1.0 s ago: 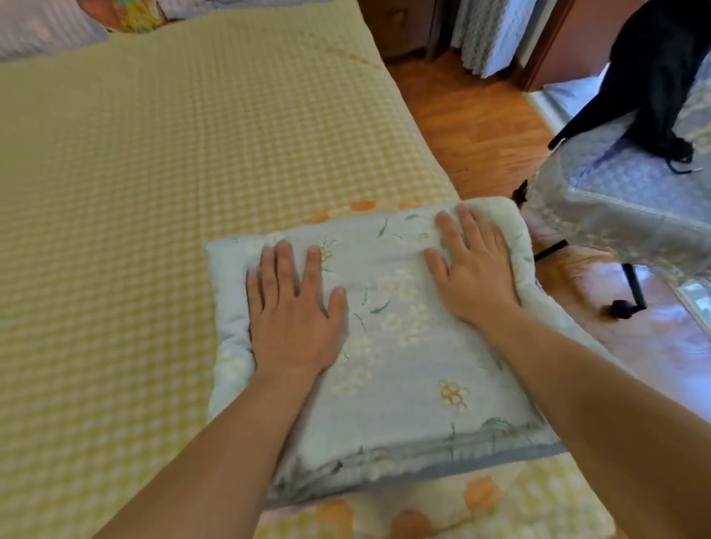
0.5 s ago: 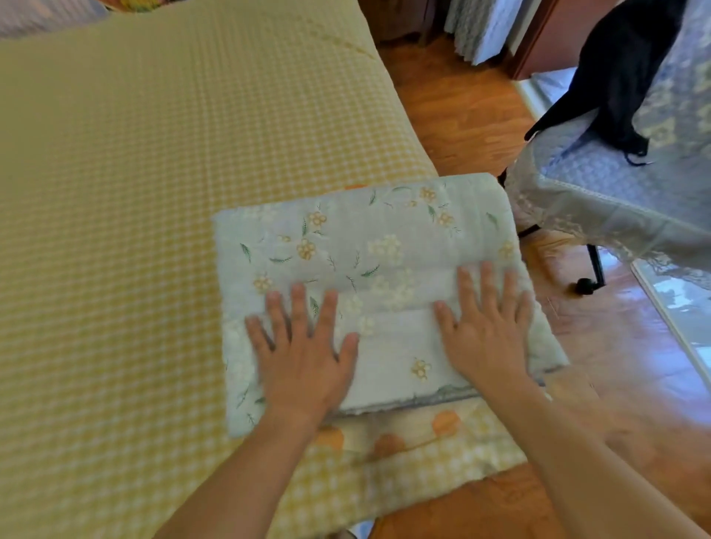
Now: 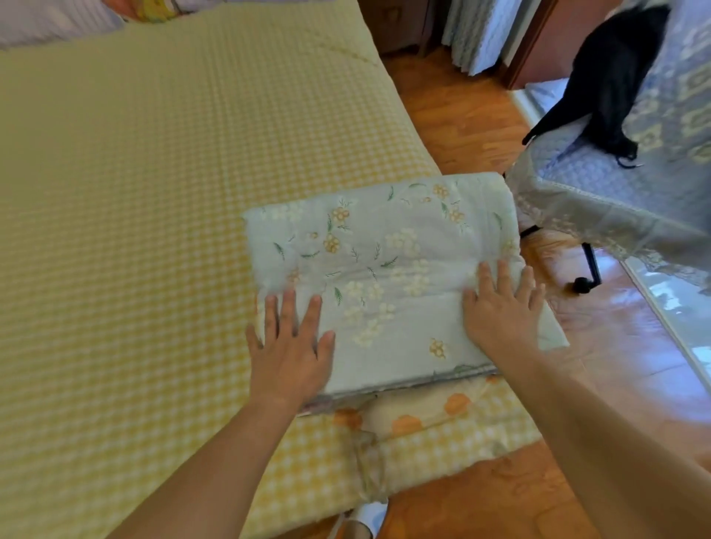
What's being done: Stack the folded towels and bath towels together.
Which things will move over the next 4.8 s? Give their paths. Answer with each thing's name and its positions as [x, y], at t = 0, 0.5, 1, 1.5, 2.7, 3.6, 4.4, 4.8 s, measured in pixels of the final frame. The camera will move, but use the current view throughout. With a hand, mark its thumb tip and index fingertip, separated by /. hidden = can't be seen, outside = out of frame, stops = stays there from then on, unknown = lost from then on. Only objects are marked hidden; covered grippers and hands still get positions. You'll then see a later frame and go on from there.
light blue towel with pink border: hidden outside outside outside outside outside outside [397, 281]
left hand: [329, 330]/[314, 294] outside outside outside outside outside outside [272, 267]/[274, 255]
right hand: [472, 286]/[488, 261] [38, 390]/[56, 362] outside outside [51, 355]/[68, 351] [16, 412]/[74, 414] [250, 227]/[257, 186] [512, 238]/[509, 240]

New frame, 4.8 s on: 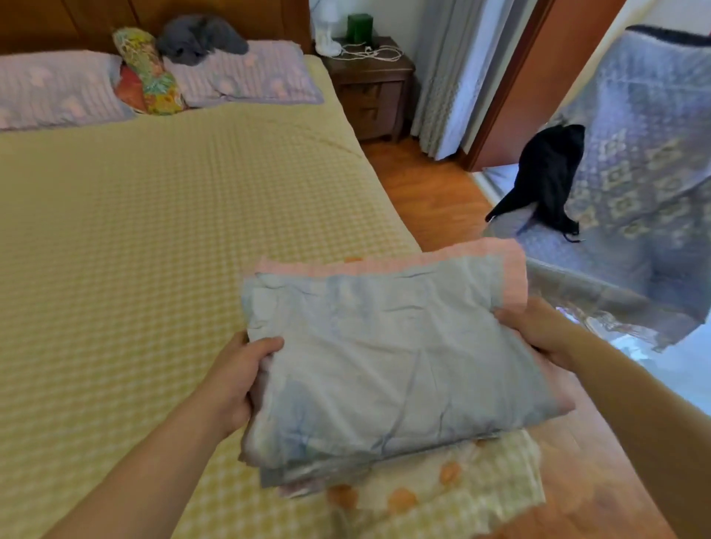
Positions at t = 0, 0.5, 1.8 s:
left hand: [284, 346]/[284, 333] [333, 308]/[310, 282] [371, 308]/[349, 271]
right hand: [488, 315]/[485, 316] [435, 286]/[445, 263] [423, 282]/[428, 257]

